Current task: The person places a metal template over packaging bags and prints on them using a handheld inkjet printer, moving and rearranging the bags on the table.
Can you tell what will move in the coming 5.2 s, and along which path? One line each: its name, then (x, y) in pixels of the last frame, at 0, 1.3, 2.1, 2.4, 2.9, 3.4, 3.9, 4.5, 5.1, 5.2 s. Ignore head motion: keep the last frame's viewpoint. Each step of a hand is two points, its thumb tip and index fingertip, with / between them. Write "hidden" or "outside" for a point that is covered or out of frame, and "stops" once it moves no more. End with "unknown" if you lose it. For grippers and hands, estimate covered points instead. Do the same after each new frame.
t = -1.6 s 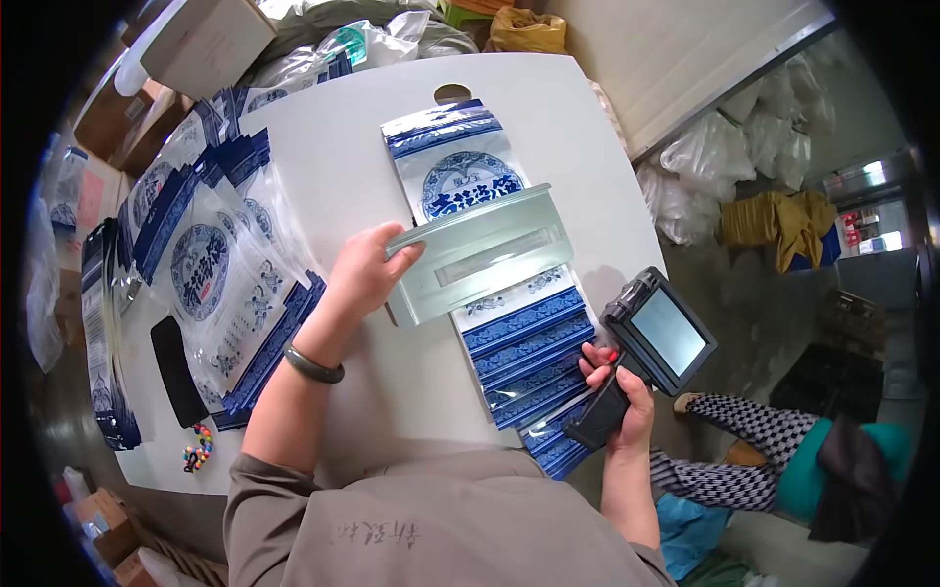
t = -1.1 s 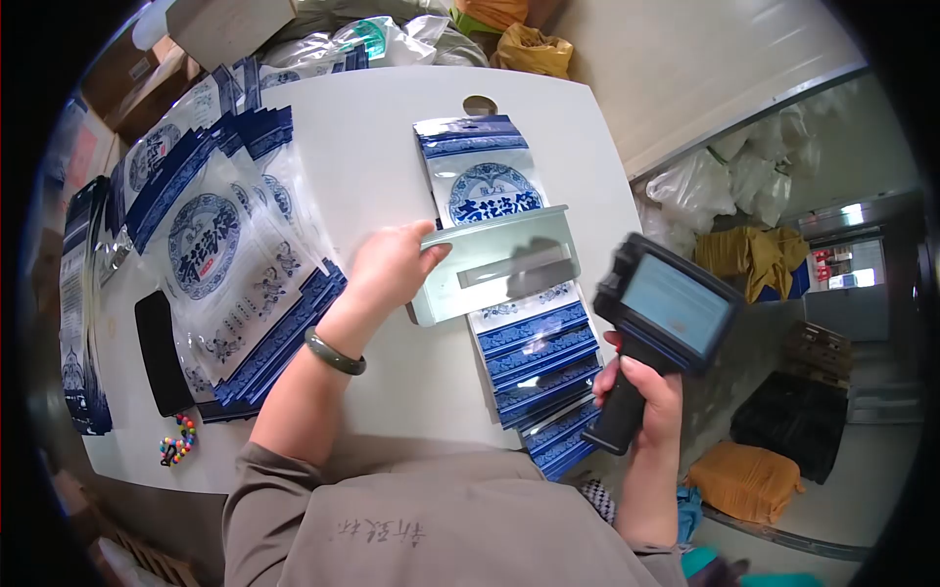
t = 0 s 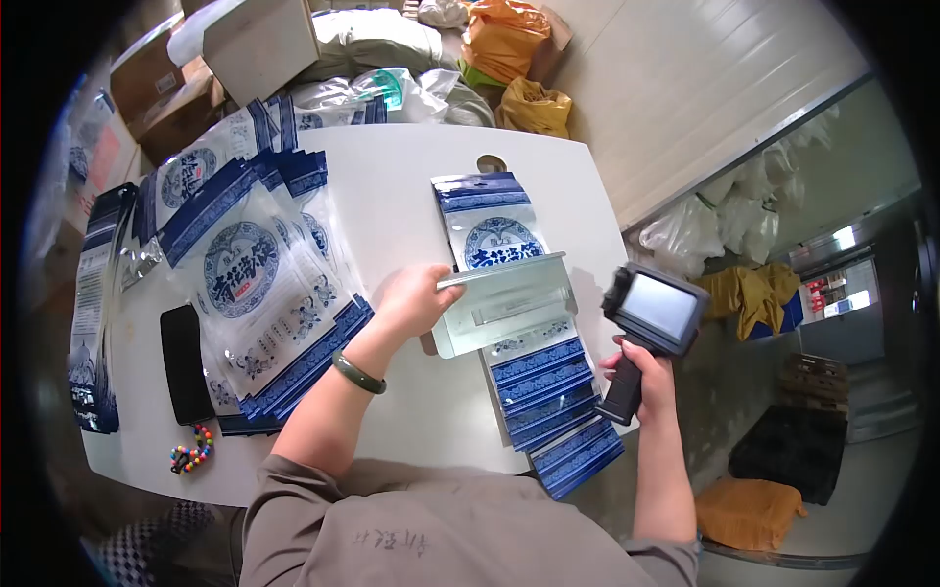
slotted metal template: (504, 305) hidden (522, 393) (530, 382) (534, 385) (521, 380) (533, 379) (503, 297) stops
black handheld inkjet printer: (649, 326) hidden (633, 374) stops
blue and white packaging bag: (502, 257) hidden (253, 287) stops

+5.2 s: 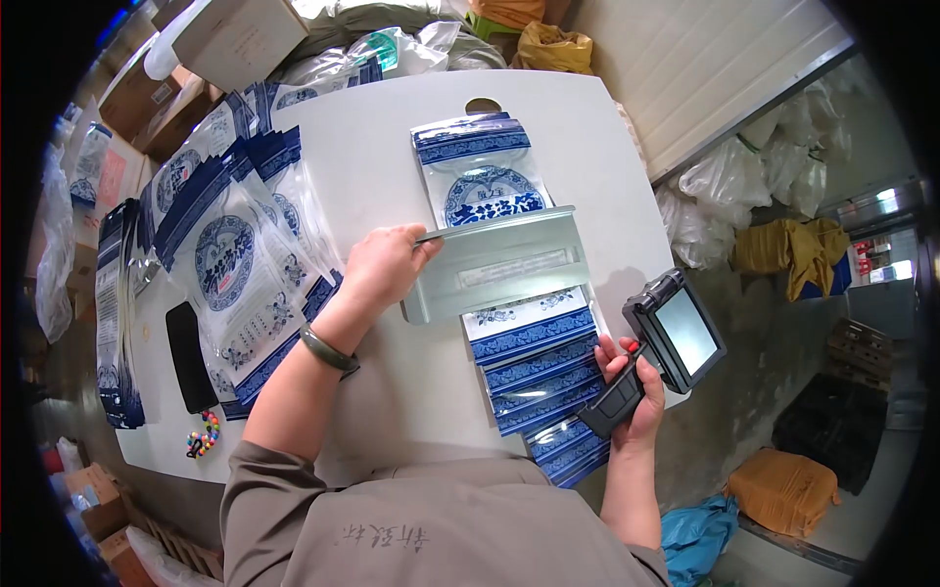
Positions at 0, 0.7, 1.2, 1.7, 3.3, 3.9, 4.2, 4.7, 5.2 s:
slotted metal template: (496, 266) (487, 267) (436, 292) (486, 260) (533, 352) (511, 336) (499, 327) (476, 310) (518, 377)
black handheld inkjet printer: (662, 348) (597, 300) (490, 279) (686, 284) (660, 299) (662, 316) (663, 325) (664, 339) (665, 340)
blue and white packaging bag: (495, 210) (495, 210) (495, 210) (495, 210) (224, 278) (228, 288) stops
left hand: (436, 245)/(422, 245) (435, 245)/(422, 248) (431, 247)/(422, 251) (430, 241)/(418, 247) (162, 276)/(162, 257) unknown
right hand: (643, 360)/(624, 341) (565, 346)/(563, 334) (484, 332)/(492, 335) (655, 304)/(647, 299) (649, 355)/(625, 338) unknown

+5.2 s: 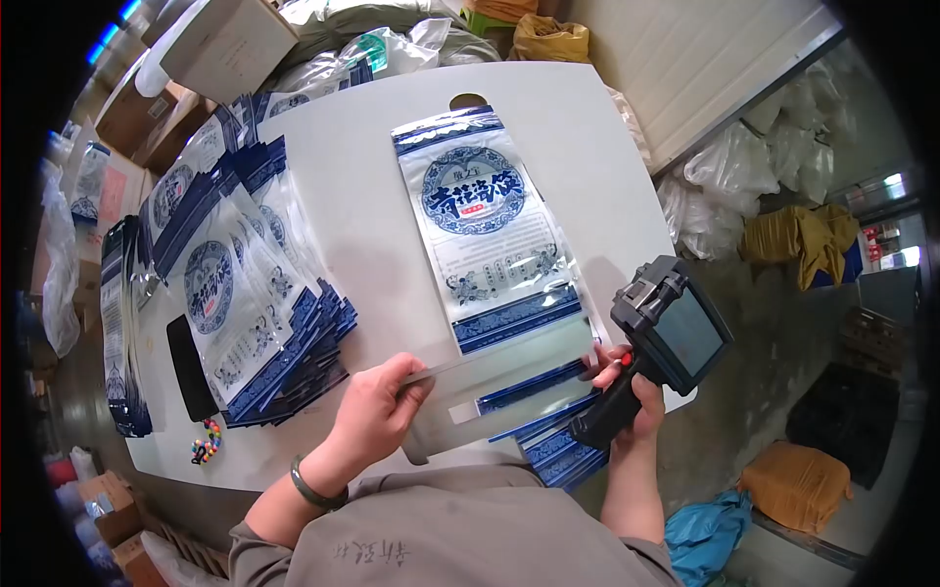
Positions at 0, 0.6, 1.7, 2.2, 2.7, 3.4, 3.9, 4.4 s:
slotted metal template: (502, 384) (542, 393) (494, 255) (483, 256) (438, 284) (496, 299) (506, 329) (515, 354)
black handheld inkjet printer: (662, 342) (677, 344) (669, 334) (602, 277) (493, 263) (687, 289) (665, 300) (643, 310)
blue and white packaging bag: (483, 222) (483, 222) (483, 222) (483, 222) (483, 222) (483, 222) (483, 222) (456, 206)
left hand: (430, 384)/(422, 384) (486, 322)/(484, 264) (438, 242)/(430, 232) (435, 243)/(422, 233) (430, 241)/(422, 230) (442, 275)/(441, 259) unknown
right hand: (637, 378)/(616, 348) (669, 373)/(646, 342) (641, 363)/(621, 338) (577, 330)/(574, 311) (496, 325)/(503, 332) (657, 316)/(636, 298) unknown

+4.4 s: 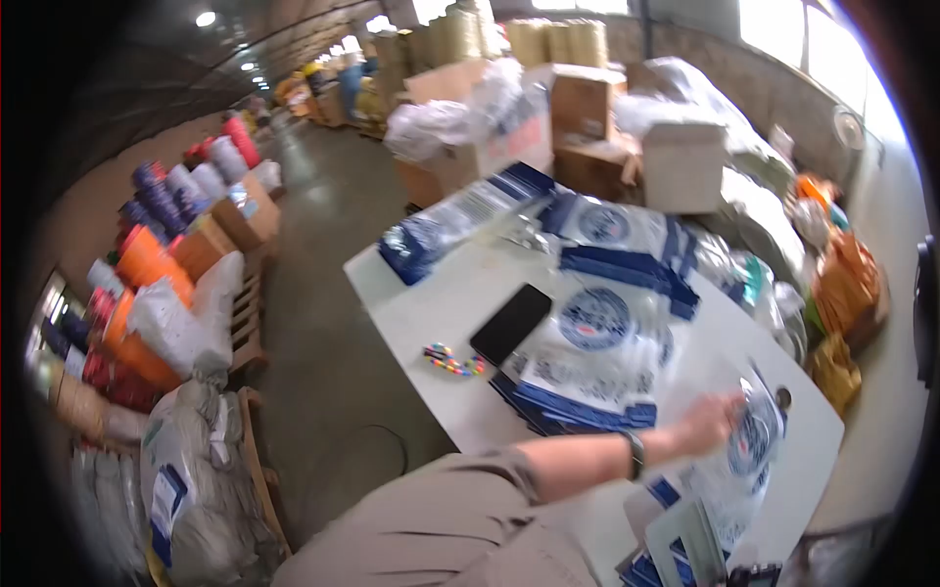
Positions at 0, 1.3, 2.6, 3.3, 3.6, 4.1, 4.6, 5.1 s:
slotted metal template: (686, 547) (670, 551) (723, 493) (719, 488) (696, 475) (716, 486) (693, 542) (668, 556)
black handheld inkjet printer: (755, 577) outside outside (758, 540) (736, 502) (760, 524) outside outside
blue and white packaging bag: (743, 452) (606, 339) stops
left hand: (722, 401)/(732, 389) (643, 367)/(646, 347) (710, 458)/(704, 451) (710, 456)/(708, 444) (708, 455)/(707, 444) (711, 456)/(708, 446) (694, 499)/(694, 491) (733, 443)/(714, 431)
right hand: outside/(724, 584) outside outside/(714, 585) (727, 555)/(728, 549) (708, 529)/(710, 527) (734, 541)/(733, 546) outside/(735, 581) outside/(717, 586)

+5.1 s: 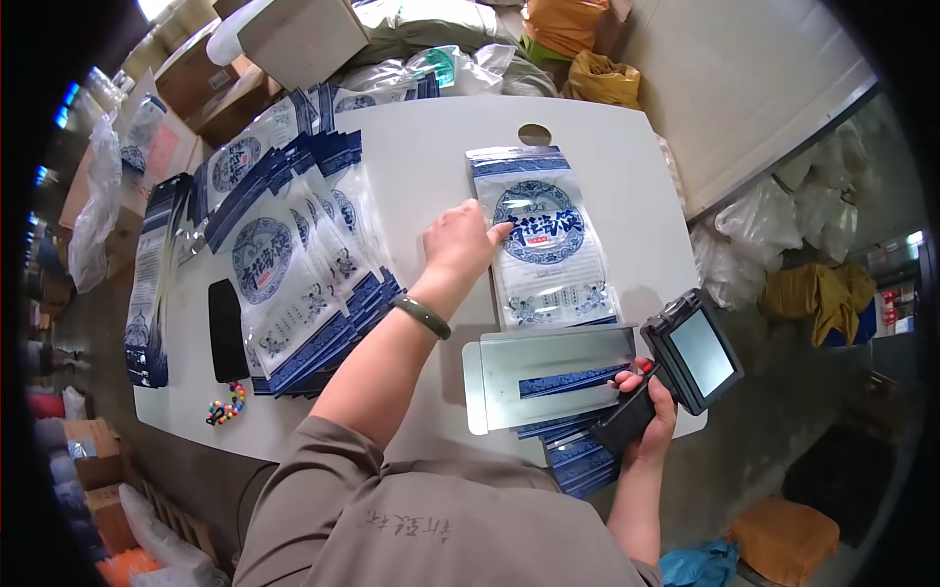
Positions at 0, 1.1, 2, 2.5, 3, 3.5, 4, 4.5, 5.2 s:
slotted metal template: (551, 379) (547, 386) (536, 281) (528, 283) (494, 290) (483, 301) (545, 308) (550, 386) (553, 386)
black handheld inkjet printer: (680, 365) (675, 362) (677, 363) (687, 349) (563, 299) (546, 295) (703, 334) (679, 371) (677, 370)
blue and white packaging bag: (542, 242) (281, 269) stops
blue and white packaging bag: hidden (533, 240) (533, 240) (533, 240) (533, 240) (533, 240) (533, 240) (533, 240) (418, 222)
left hand: (505, 223)/(473, 230) (233, 259)/(219, 250) (486, 261)/(473, 264) (484, 262)/(472, 256) (483, 260)/(470, 255) (482, 261)/(472, 257) (494, 284)/(491, 273) (498, 241)/(467, 251) (339, 215)/(347, 224)
right hand: (655, 379)/(641, 360) (653, 380)/(636, 360) (647, 379)/(635, 360) (660, 379)/(641, 357) (548, 349)/(550, 338) (539, 341)/(545, 338) (669, 352)/(662, 327) (655, 393)/(641, 368) (656, 391)/(639, 367)

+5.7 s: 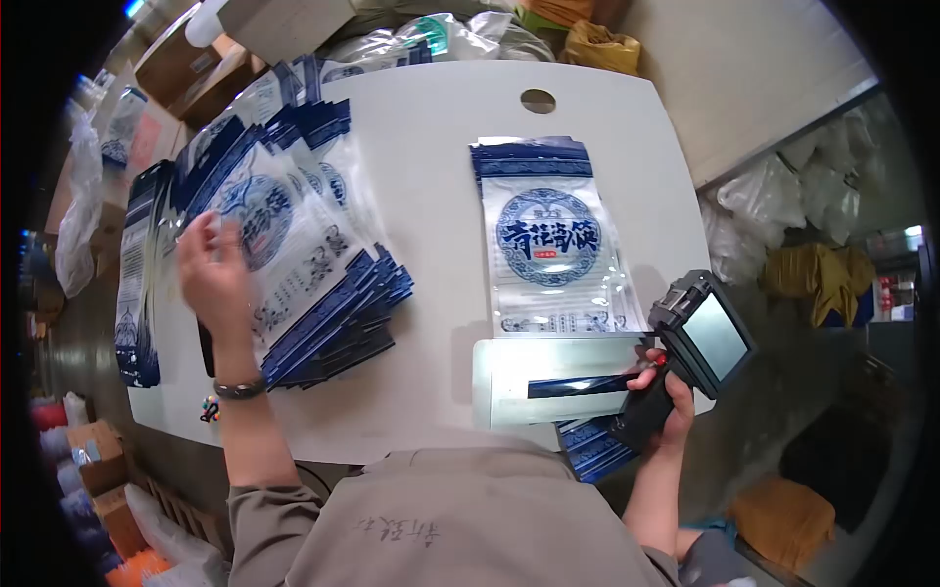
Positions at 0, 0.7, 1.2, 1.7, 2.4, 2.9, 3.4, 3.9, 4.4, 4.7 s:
slotted metal template: (561, 382) (559, 379) (537, 266) (538, 252) (500, 260) (483, 272) (533, 262) (563, 364) stops
black handheld inkjet printer: (690, 349) (693, 348) (693, 348) (688, 345) (596, 279) (559, 269) (714, 311) (697, 347) stops
blue and white packaging bag: (551, 255) (551, 255) (551, 255) (551, 255) (551, 255) (551, 255) (551, 255) (551, 255) (521, 201) (274, 230)
left hand: (251, 227)/(234, 219) (540, 277)/(531, 239) (475, 260)/(468, 256) (493, 234)/(482, 223) (489, 230)/(479, 221) (486, 226)/(477, 225) (483, 238)/(474, 236) (512, 207)/(478, 219) (470, 175)/(459, 188) (225, 224)/(236, 228)
right hand: (673, 376)/(654, 349) (675, 377)/(655, 346) (675, 370)/(656, 348) (671, 367)/(649, 349) (575, 330)/(574, 314) (556, 320)/(559, 317) (681, 326)/(666, 309) (673, 360)/(657, 338) stops

